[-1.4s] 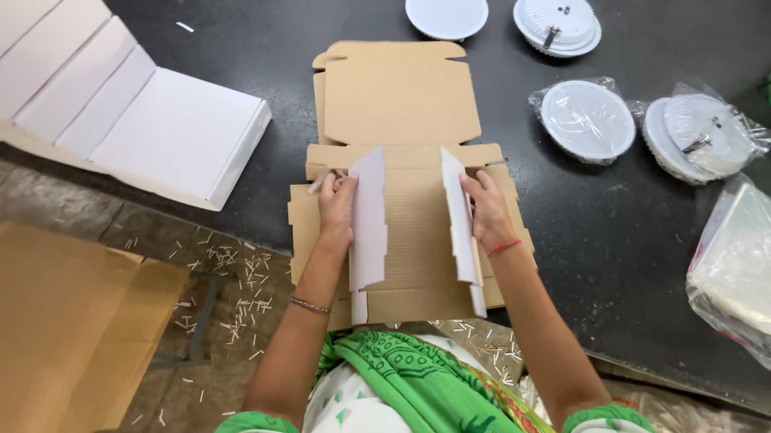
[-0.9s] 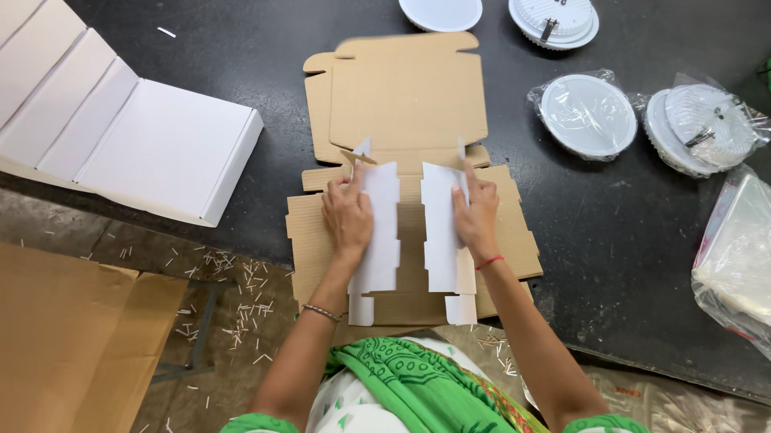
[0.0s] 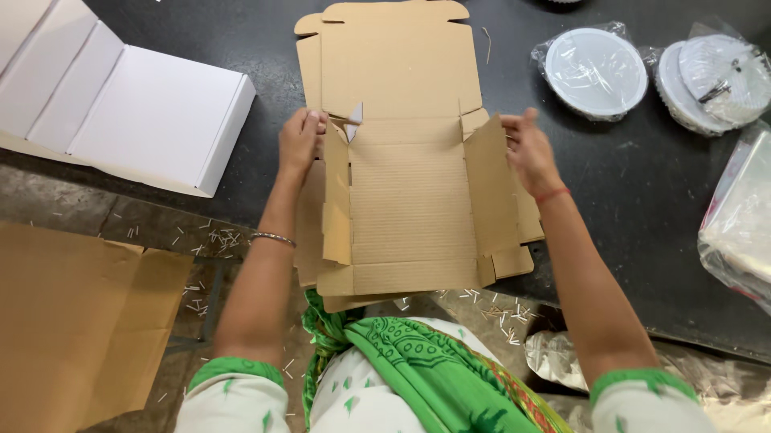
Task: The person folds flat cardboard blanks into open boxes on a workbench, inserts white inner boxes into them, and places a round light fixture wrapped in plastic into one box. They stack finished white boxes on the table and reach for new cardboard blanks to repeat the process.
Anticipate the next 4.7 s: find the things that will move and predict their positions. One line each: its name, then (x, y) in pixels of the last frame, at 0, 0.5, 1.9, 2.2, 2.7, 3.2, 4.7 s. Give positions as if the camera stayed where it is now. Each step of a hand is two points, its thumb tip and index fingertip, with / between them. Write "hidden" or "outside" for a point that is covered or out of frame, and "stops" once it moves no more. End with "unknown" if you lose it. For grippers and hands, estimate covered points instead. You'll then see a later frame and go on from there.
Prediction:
brown and white cardboard box blank: (407, 180) (410, 181) (432, 172) (415, 170) (422, 172) (420, 170) (436, 182)
small cardboard scrap: (342, 120) (326, 93) hidden hidden hidden hidden hidden
left hand: (318, 111)/(328, 114) (325, 112)/(326, 106) (399, 263)/(373, 242) (360, 230)/(348, 216) (351, 241)/(348, 270) (297, 162)/(337, 151) (388, 175)/(367, 156)
right hand: (530, 107)/(493, 121) (580, 205)/(546, 211) (416, 332)/(402, 269) (416, 329)/(407, 270) (440, 306)/(429, 267) (445, 256)/(436, 249) (443, 269)/(414, 261)

